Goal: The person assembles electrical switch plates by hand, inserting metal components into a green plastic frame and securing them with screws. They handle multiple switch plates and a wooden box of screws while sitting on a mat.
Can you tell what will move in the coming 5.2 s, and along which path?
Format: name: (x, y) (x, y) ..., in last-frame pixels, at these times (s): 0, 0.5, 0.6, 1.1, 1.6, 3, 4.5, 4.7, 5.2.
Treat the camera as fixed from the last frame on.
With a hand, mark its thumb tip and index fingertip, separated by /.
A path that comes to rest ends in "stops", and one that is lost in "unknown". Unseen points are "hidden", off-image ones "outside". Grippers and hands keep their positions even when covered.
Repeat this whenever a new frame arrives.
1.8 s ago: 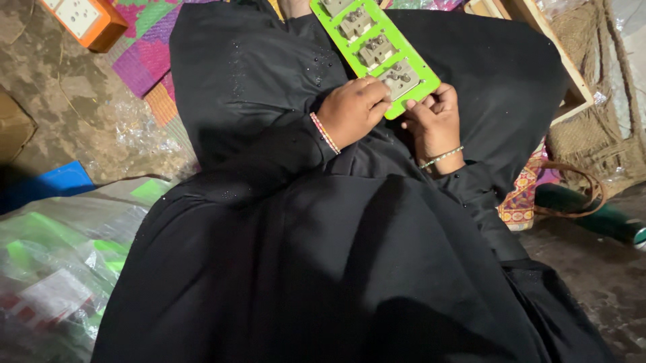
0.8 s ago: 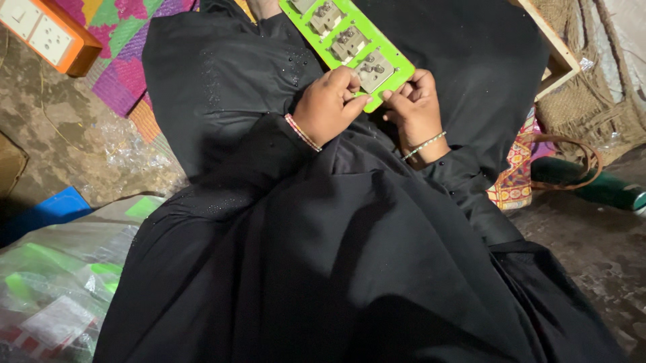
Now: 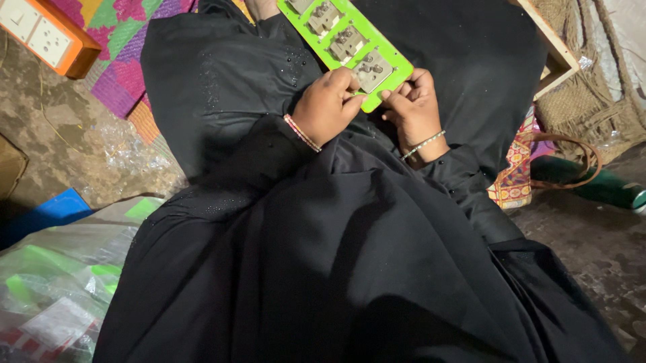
green switch plate: (343, 40) (343, 40) (343, 40) (323, 39) (321, 84) (158, 2) (318, 49) stops
orange-sided wooden switch casing: (546, 45) (546, 45) (546, 45) (546, 45) (546, 45) outside (318, 73) stops
left hand: (360, 96)/(352, 85) (360, 99)/(352, 89) (354, 92)/(352, 86) (305, 63)/(299, 40) (295, 107)/(336, 62) (223, 58)/outside (342, 102)/(358, 9) (343, 99)/(353, 6) (328, 96)/(352, 4)
right hand: (387, 89)/(400, 76) (386, 90)/(399, 77) (387, 90)/(400, 78) (375, 109)/(380, 91) (374, 138)/(366, 131) (645, 15)/outside (430, 15)/outside (406, 41)/outside (399, 50)/outside

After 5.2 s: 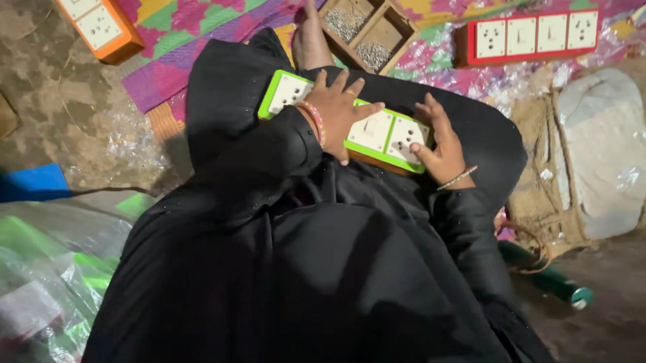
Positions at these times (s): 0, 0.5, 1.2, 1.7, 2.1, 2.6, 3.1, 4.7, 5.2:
green switch plate: (345, 121) (299, 11) outside outside outside stops
orange-sided wooden switch casing: (342, 138) (314, 44) outside outside outside stops
red switch plate: (535, 36) (535, 36) (535, 36) (535, 36) (535, 36) (535, 36) (535, 36) (535, 36) (470, 78)
orange-sided wooden switch casing: (525, 46) (525, 46) (525, 46) (525, 46) (525, 46) (525, 46) (525, 46) (525, 46) (458, 80)
left hand: (341, 159)/(388, 99) (313, 70)/outside outside outside (307, 35)/(295, 16) (334, 104)/(333, 101) (330, 108)/(331, 104) (315, 153)/(297, 151) (298, 149)/(292, 148)
right hand: (411, 144)/(432, 95) (445, 137)/(473, 98) (456, 131)/(465, 110) (459, 129)/(465, 109) (457, 126)/(466, 109) (452, 134)/(462, 118) (444, 152)/(455, 138) (475, 119)/(496, 101) (435, 81)/(449, 52)

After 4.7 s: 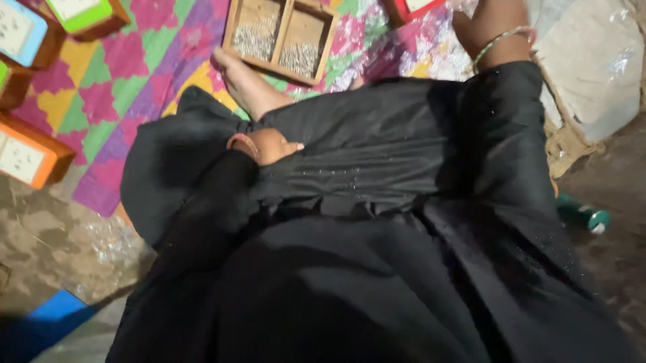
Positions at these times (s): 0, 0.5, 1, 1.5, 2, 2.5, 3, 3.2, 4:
red switch plate: (419, 6) outside outside outside outside outside (441, 1) (441, 23) (435, 13)
orange-sided wooden switch casing: (400, 16) outside outside outside outside outside (438, 2) (436, 27) (432, 16)
left hand: (300, 147)/(282, 152) (281, 151)/(276, 152) (280, 147)/(262, 153) (277, 142)/(255, 150) (274, 144)/(249, 152) (278, 145)/(258, 153) stops
right hand: (455, 22)/outside outside outside (369, 22)/outside outside outside (419, 38)/outside (426, 62)/outside (391, 24)/outside

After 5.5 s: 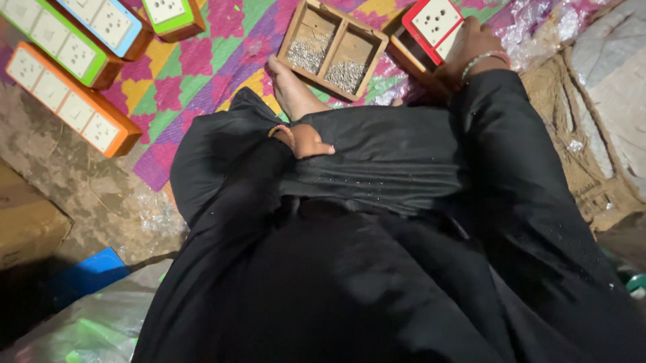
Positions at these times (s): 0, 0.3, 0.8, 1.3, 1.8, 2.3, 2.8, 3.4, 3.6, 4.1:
red switch plate: (462, 50) (469, 43) (493, 52) (481, 175) (428, 220) (414, 214) (416, 233) (396, 223) (391, 216) (390, 219)
two-compartment wooden screw tray: (332, 50) (329, 53) (337, 49) (277, 61) (238, 211) (259, 220) (252, 248) (240, 245) stops
left hand: (333, 146)/(313, 153) (332, 83)/(316, 89) (332, 66)/(325, 64) (279, 94)/(266, 96) (249, 244)/(238, 244) (275, 246)/(262, 249) (277, 270)/(263, 269) (315, 221)/(317, 204) (314, 217)/(315, 201) (314, 224)/(315, 209)
right hand: (436, 72)/(469, 21) (435, 67)/(468, 4) (452, 82)/(489, 1) (448, 200)/(456, 124) (427, 247)/(394, 194) (415, 237)/(383, 188) (400, 244)/(380, 206) (378, 245)/(366, 217) (377, 244)/(345, 224) (373, 236)/(326, 243)

